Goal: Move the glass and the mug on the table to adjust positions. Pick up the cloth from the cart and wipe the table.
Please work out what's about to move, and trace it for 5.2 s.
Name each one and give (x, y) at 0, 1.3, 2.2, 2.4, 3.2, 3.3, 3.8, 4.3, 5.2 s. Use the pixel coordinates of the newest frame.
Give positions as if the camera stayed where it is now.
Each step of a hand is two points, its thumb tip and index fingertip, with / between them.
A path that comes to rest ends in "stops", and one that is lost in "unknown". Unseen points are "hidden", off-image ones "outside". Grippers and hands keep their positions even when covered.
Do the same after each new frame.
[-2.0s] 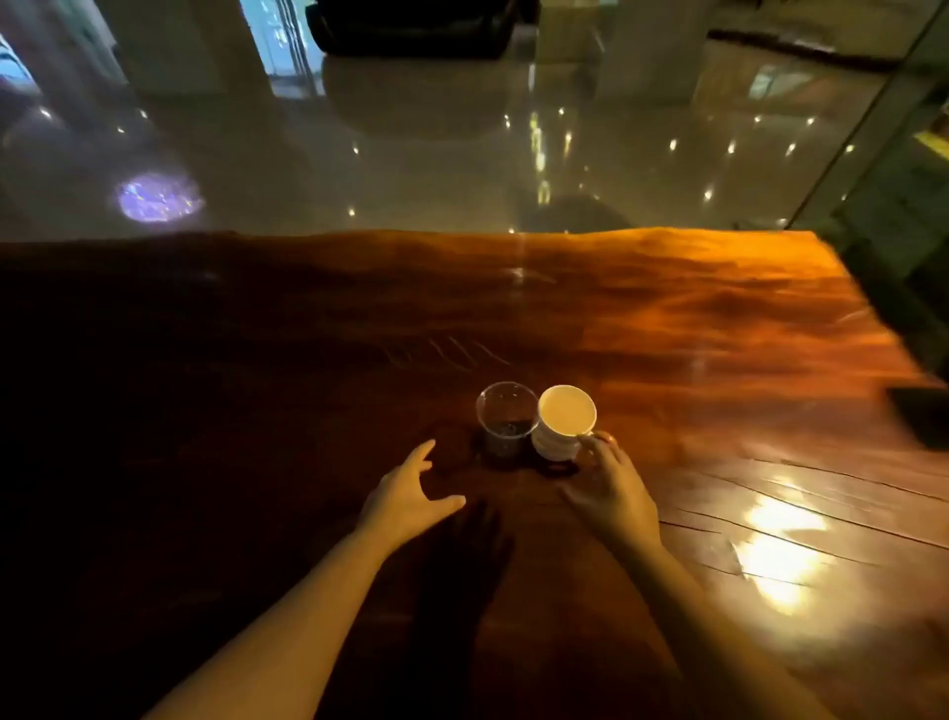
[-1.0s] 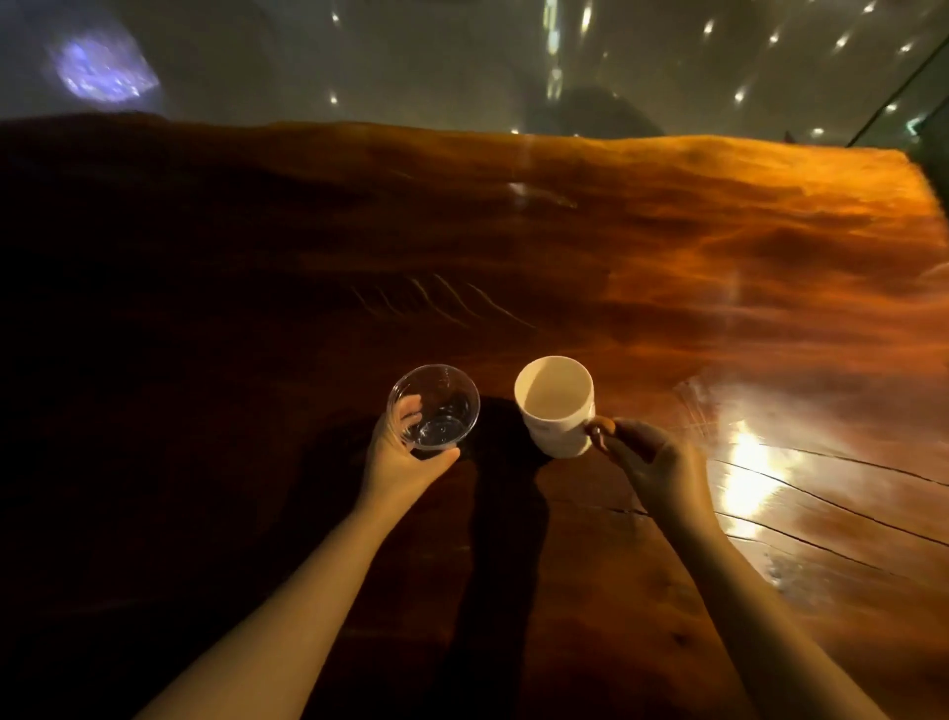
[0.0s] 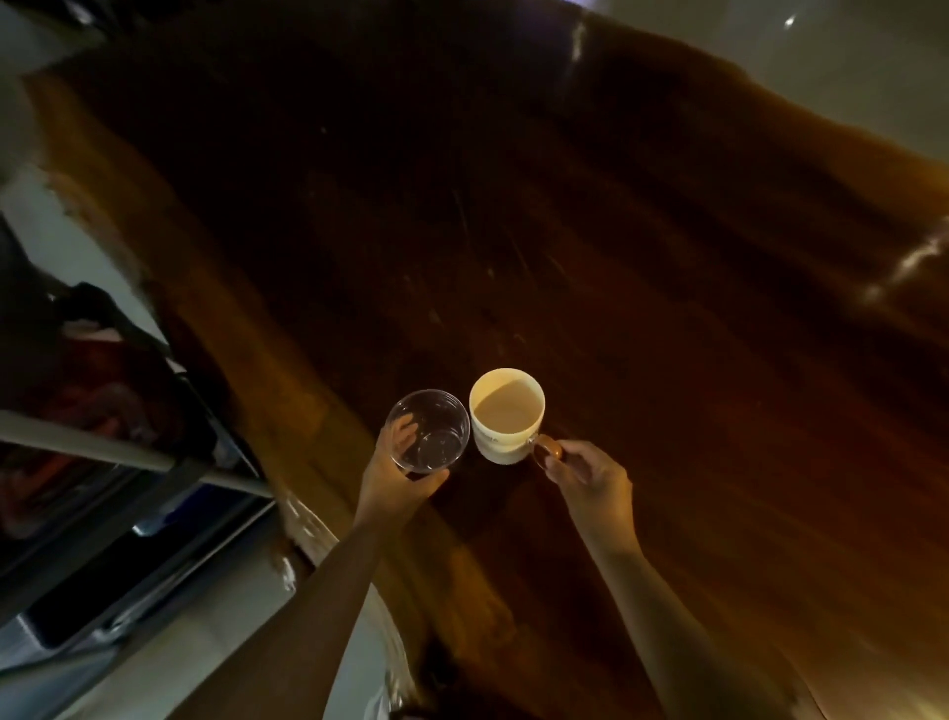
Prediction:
white mug with brown handle: (507, 414) hidden (516, 432) stops
purple cloth: hidden outside outside (263, 341) outside outside outside outside outside
left hand: (448, 471)/(409, 412) outside outside (237, 401)/(247, 338) outside outside (858, 548)/(858, 491) (834, 541)/(830, 481) (823, 567)/(821, 506)
right hand: (548, 461)/(545, 446) outside (32, 367)/outside (319, 373)/(301, 324) outside outside outside outside outside/(883, 699)

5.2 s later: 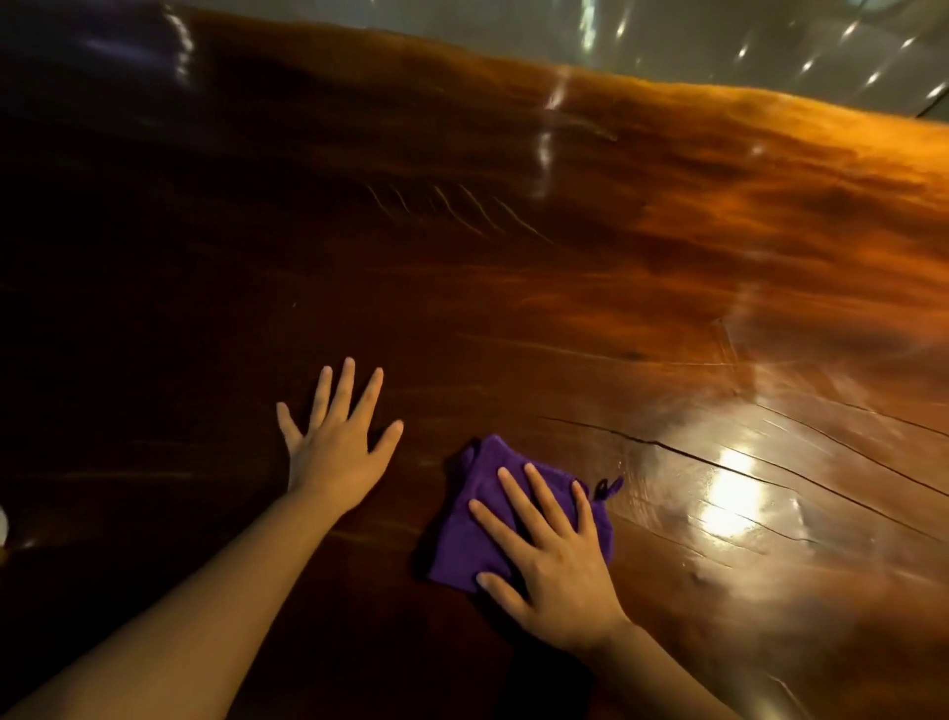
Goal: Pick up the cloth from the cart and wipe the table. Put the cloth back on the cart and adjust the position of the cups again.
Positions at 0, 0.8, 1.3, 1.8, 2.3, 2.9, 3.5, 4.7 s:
white mug with brown handle: (3, 527) (3, 527) (3, 527) (3, 527) (3, 527) hidden hidden outside
purple cloth: (516, 518) (499, 420) (491, 428) (183, 437) hidden hidden hidden hidden
left hand: (398, 418)/(375, 364) (394, 424)/(369, 369) (469, 464)/(487, 418) (174, 455)/(168, 354) unknown
right hand: (477, 571)/(478, 497) (465, 459)/(456, 397) (499, 481)/(497, 441) (242, 456)/(203, 392) unknown

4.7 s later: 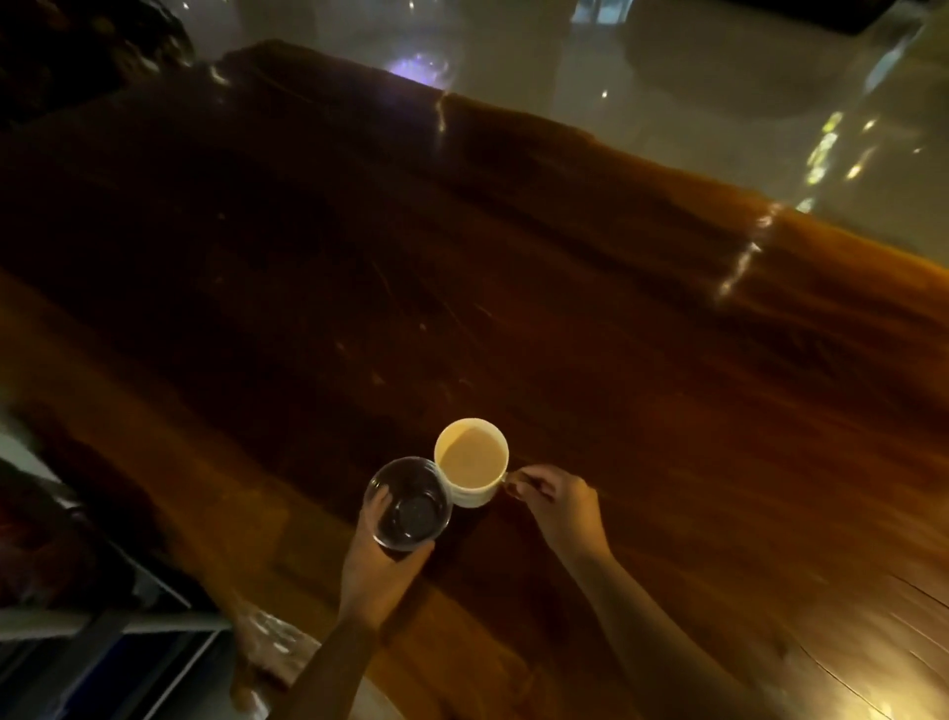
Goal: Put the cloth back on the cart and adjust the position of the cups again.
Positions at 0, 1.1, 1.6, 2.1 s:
clear plastic cup: (409, 505) (887, 380) (883, 391) (884, 391)
white mug with brown handle: (472, 462) outside outside outside
left hand: (432, 545)/(386, 479) (873, 424)/(852, 360) (873, 429)/(852, 374) (874, 430)/(851, 359)
right hand: (519, 483)/(513, 473) outside outside outside

